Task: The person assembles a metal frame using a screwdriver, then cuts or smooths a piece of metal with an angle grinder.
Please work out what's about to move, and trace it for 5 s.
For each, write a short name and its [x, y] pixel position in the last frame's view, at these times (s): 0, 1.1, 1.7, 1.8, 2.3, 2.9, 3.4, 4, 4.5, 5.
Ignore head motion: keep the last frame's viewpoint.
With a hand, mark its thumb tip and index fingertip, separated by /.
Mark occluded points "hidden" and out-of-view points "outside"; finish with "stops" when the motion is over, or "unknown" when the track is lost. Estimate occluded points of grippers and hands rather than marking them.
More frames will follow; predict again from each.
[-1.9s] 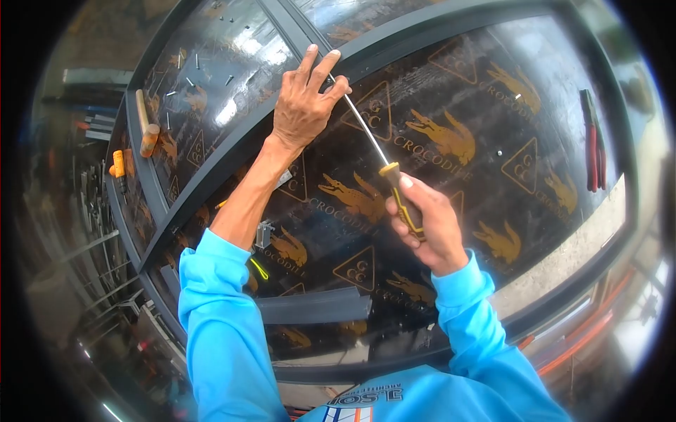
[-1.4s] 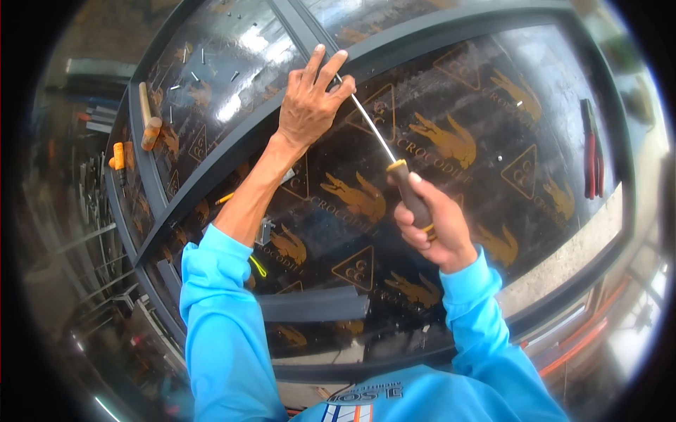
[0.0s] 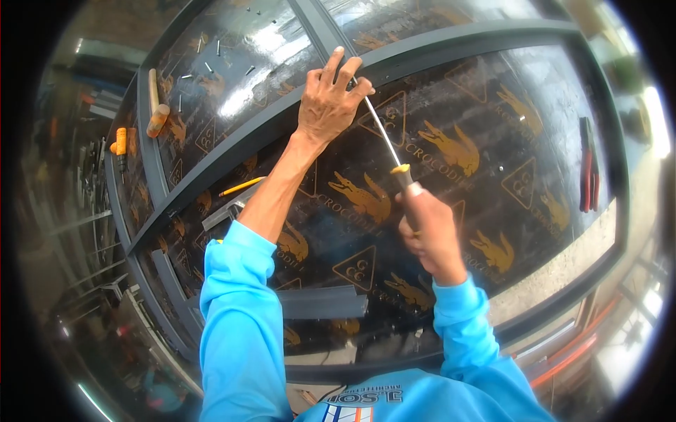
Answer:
left hand: [372, 90]/[360, 87] [369, 88]/[360, 84] [370, 88]/[359, 84] [369, 90]/[359, 86] [370, 87]/[359, 84] [338, 103]/[320, 88] [355, 84]/[371, 84] [335, 55]/[325, 69] [342, 55]/[334, 75] [340, 55]/[329, 68]
right hand: [404, 195]/[416, 183] [412, 184]/[402, 190] [412, 180]/[416, 173] [420, 177]/[400, 187] [419, 174]/[411, 171] [412, 181]/[397, 183] [392, 197]/[415, 172] [402, 191]/[427, 169] [407, 180]/[406, 162] [404, 175]/[387, 177]

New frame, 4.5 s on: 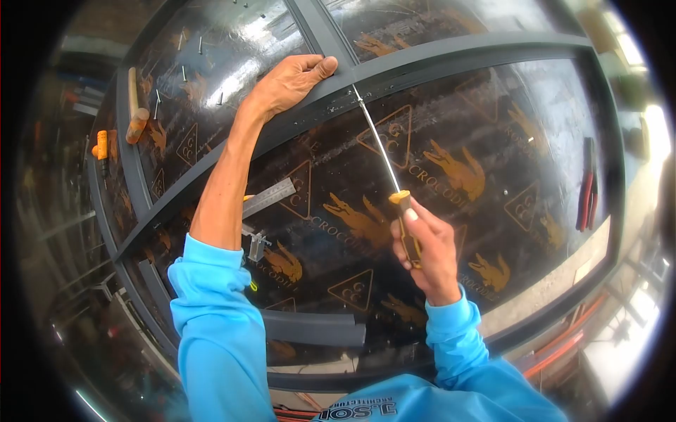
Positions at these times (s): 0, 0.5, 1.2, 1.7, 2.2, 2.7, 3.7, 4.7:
left hand: [343, 63]/[330, 82] [341, 62]/[325, 73] [341, 66]/[323, 82] [341, 64]/[315, 85] [341, 62]/[314, 85] [342, 60]/[313, 81] [368, 114]/[324, 84] [384, 94]/[321, 86]
right hand: [412, 211]/[410, 189] [410, 207]/[390, 206] [425, 200]/[399, 200] [412, 215]/[408, 195] [429, 202]/[396, 201] [425, 199]/[404, 192] [408, 210]/[426, 195] [403, 240]/[395, 220]

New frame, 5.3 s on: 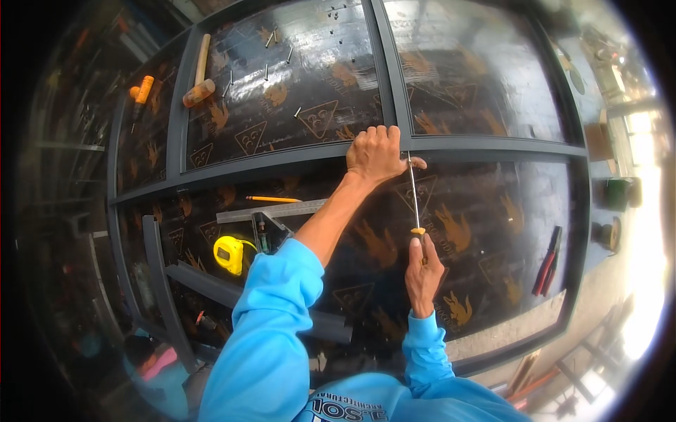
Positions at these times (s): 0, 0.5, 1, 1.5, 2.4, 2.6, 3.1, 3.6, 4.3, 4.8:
left hand: [424, 168]/[387, 144] [426, 164]/[386, 143] [405, 158]/[393, 137] [403, 132]/[387, 141] [405, 187]/[419, 155] [414, 186]/[411, 177] [421, 179]/[407, 165] stops
right hand: [416, 240]/[420, 233] [413, 245]/[429, 236] [428, 243]/[414, 240] [429, 238]/[412, 238] [415, 261]/[414, 247] [407, 251]/[416, 239] [417, 242]/[405, 244] [406, 258]/[412, 248] [403, 254]/[413, 250] [402, 251]/[419, 241]

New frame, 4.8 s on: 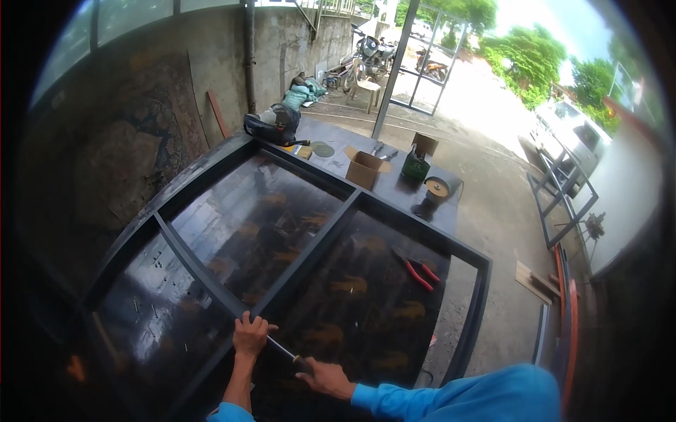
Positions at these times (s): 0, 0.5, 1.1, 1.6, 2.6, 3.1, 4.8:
yellow and black screwdriver: [295, 358] [296, 356] [296, 355] [296, 357] [289, 358] [289, 370] [328, 389]
left hand: [274, 326]/[260, 328] [275, 327]/[261, 328] [274, 325]/[260, 328] [275, 326]/[261, 328] [268, 322]/[235, 306] [263, 325]/[231, 308] outside
right hand: [303, 373]/[307, 360] [311, 375]/[310, 371] [304, 368]/[308, 353] [306, 375]/[301, 370] [312, 376]/[304, 371] [298, 363]/[305, 361] outside

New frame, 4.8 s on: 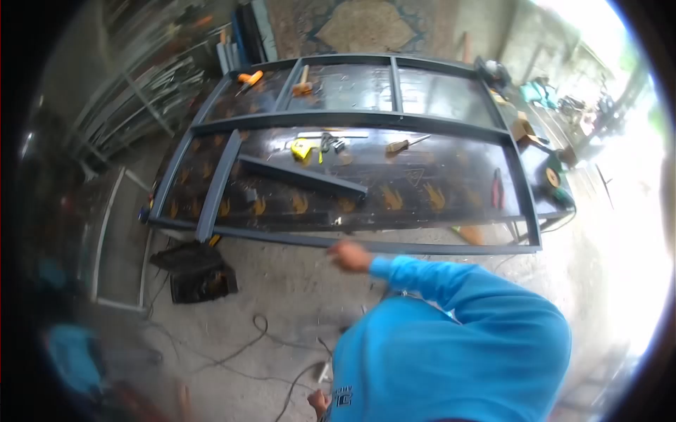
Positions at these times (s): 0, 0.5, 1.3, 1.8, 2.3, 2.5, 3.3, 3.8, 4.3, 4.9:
yellow and black screwdriver: [407, 143] [407, 143] [395, 133] [386, 133] [389, 131] stops
left hand: [314, 379]/[312, 383] [301, 419]/[299, 421] [239, 291]/[241, 296] [255, 110]/[251, 112] [278, 110]/[273, 111] [278, 109]/[273, 111] [276, 112]/[273, 114] [278, 113]/[271, 117] [279, 112]/[273, 117] [340, 98]/[334, 91]
right hand: [336, 263]/[327, 255] [152, 417]/[147, 413] [380, 146]/[393, 139] [377, 155]/[385, 150] [376, 154]/[384, 150] [377, 154]/[385, 151] [377, 156]/[386, 151] [377, 155]/[386, 152] [376, 155]/[385, 150] [376, 154]/[389, 145]

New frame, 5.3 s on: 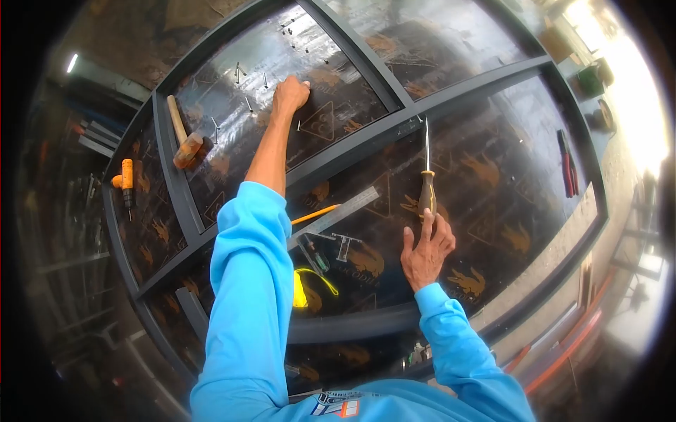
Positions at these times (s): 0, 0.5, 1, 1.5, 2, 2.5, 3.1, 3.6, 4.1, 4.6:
yellow and black screwdriver: [428, 173] [433, 180] [436, 186] [307, 341] [372, 330] [327, 384] [281, 420] [272, 420] outside [238, 334]
gray metal profile bar: [343, 326] [343, 326] [343, 326] [314, 324] [372, 328] [440, 297] stops
gray metal profile bar: [196, 320] [196, 320] [196, 320] [210, 373] [208, 385] stops
small silver screw: [307, 84] [278, 137] hidden hidden hidden hidden [239, 378] [239, 380] [243, 380] [206, 278]
left hand: [310, 83]/[297, 85] [286, 141]/[278, 143] [221, 376]/[214, 375] [214, 380]/[202, 374] [208, 391]/[200, 389] [274, 392]/[273, 385] [233, 376]/[233, 371] [234, 379]/[236, 374] [235, 377]/[239, 375] [207, 283]/[212, 277]
right hand: [408, 231]/[428, 209] [409, 233]/[425, 215] [422, 201]/[421, 205] [332, 344]/[328, 342] [402, 332]/[395, 328] [338, 397]/[341, 375] outside/[289, 416] outside/[280, 417] outside [247, 349]/[248, 336]

